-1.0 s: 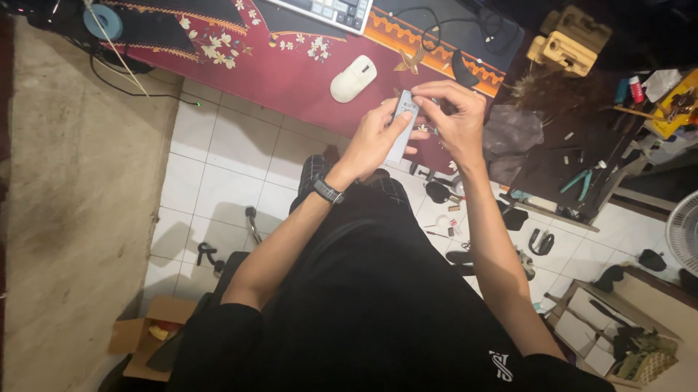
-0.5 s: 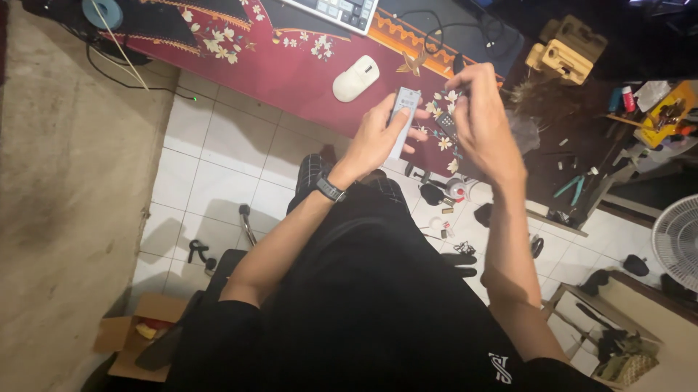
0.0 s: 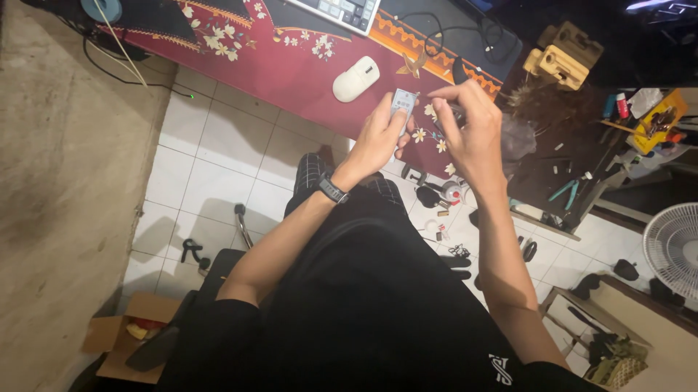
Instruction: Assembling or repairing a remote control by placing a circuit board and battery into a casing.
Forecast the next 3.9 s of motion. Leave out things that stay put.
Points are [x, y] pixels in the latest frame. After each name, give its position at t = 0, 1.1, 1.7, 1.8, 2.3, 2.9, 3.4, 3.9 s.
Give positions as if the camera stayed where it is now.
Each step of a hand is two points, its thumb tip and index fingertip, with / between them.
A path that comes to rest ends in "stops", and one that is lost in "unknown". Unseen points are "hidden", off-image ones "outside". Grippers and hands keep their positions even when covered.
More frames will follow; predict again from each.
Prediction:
gray remote control casing: [400, 114] [399, 111] [398, 111] [398, 110] [394, 108] [390, 100] [392, 99] [390, 82]
small metal screwdriver: [455, 109] [438, 109] [440, 108] [440, 108] [437, 113] [428, 113] [431, 115] hidden
left hand: [403, 109]/[414, 104] [410, 106]/[411, 107] [410, 104]/[407, 106] [410, 105]/[406, 106] [404, 102]/[399, 101] [399, 100]/[391, 91] [400, 100]/[391, 96] [397, 81]/[392, 81]
right hand: [433, 102]/[436, 98] [426, 105]/[428, 101] [428, 103]/[431, 104] [428, 104]/[430, 103] [419, 112]/[424, 104] [415, 110]/[429, 107] [420, 110]/[433, 110] [415, 83]/[429, 90]

